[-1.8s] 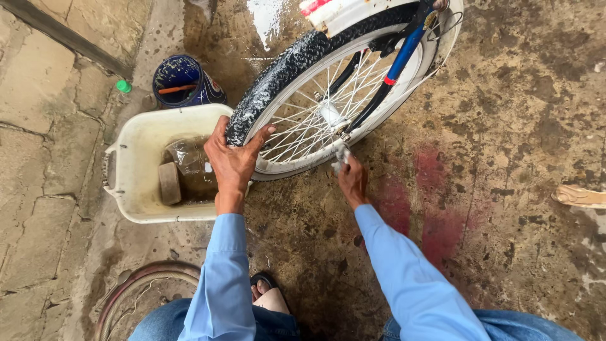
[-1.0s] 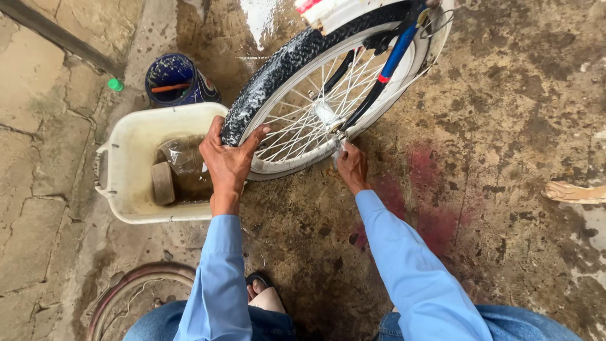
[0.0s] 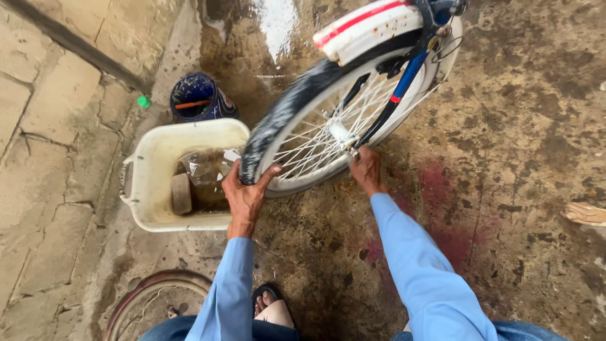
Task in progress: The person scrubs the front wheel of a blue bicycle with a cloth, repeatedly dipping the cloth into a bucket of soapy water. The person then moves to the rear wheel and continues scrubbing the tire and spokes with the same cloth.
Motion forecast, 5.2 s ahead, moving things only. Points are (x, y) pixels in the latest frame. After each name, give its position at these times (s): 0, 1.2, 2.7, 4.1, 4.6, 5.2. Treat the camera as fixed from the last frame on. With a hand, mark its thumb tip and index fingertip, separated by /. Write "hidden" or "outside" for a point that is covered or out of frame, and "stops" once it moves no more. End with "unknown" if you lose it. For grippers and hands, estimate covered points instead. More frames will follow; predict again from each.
small grey cloth: hidden (345, 173) (357, 170) (353, 172) (355, 178) (364, 163)
left hand: (280, 164)/(258, 157) (292, 134)/(258, 141) (289, 136)/(261, 138) (290, 142)/(265, 143) (290, 142)/(264, 143) (290, 144)/(261, 147)
right hand: (351, 156)/(355, 158) (352, 175)/(349, 174) (364, 152)/(368, 158) (353, 171)/(353, 171) (363, 162)/(364, 163) (370, 158)/(367, 155)

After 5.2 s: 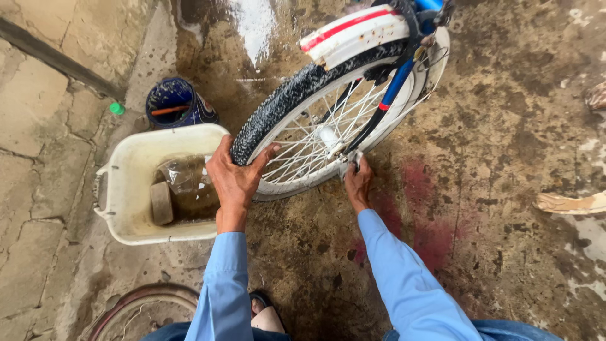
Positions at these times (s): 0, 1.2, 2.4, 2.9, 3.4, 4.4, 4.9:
small grey cloth: (349, 164) (380, 153) (315, 179) (329, 184) (328, 174) (349, 166) (349, 165)
right hand: (355, 159)/(352, 156) (378, 150)/(384, 141) (316, 183)/(317, 181) (331, 186)/(331, 185) (333, 171)/(333, 173) (351, 169)/(352, 165) (356, 158)/(350, 162)

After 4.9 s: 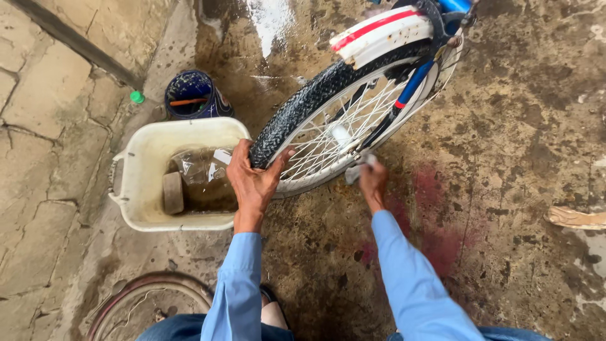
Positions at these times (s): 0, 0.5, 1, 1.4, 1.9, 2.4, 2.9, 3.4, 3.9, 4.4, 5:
small grey cloth: (360, 167) (382, 146) (387, 142) (325, 182) (327, 181) (331, 182) (321, 181) (335, 183) (337, 177) (345, 177) (358, 164)
left hand: (290, 154)/(261, 153) (281, 192)/(263, 184) (281, 157)/(259, 160) stops
right hand: (368, 159)/(361, 163) (382, 120)/(381, 127) (389, 128)/(387, 131) (333, 178)/(332, 175) (330, 187)/(331, 183) (335, 170)/(338, 166) (323, 186)/(322, 187) (336, 184)/(334, 185) (343, 168)/(344, 164) (354, 170)/(355, 165) (360, 165)/(362, 157)

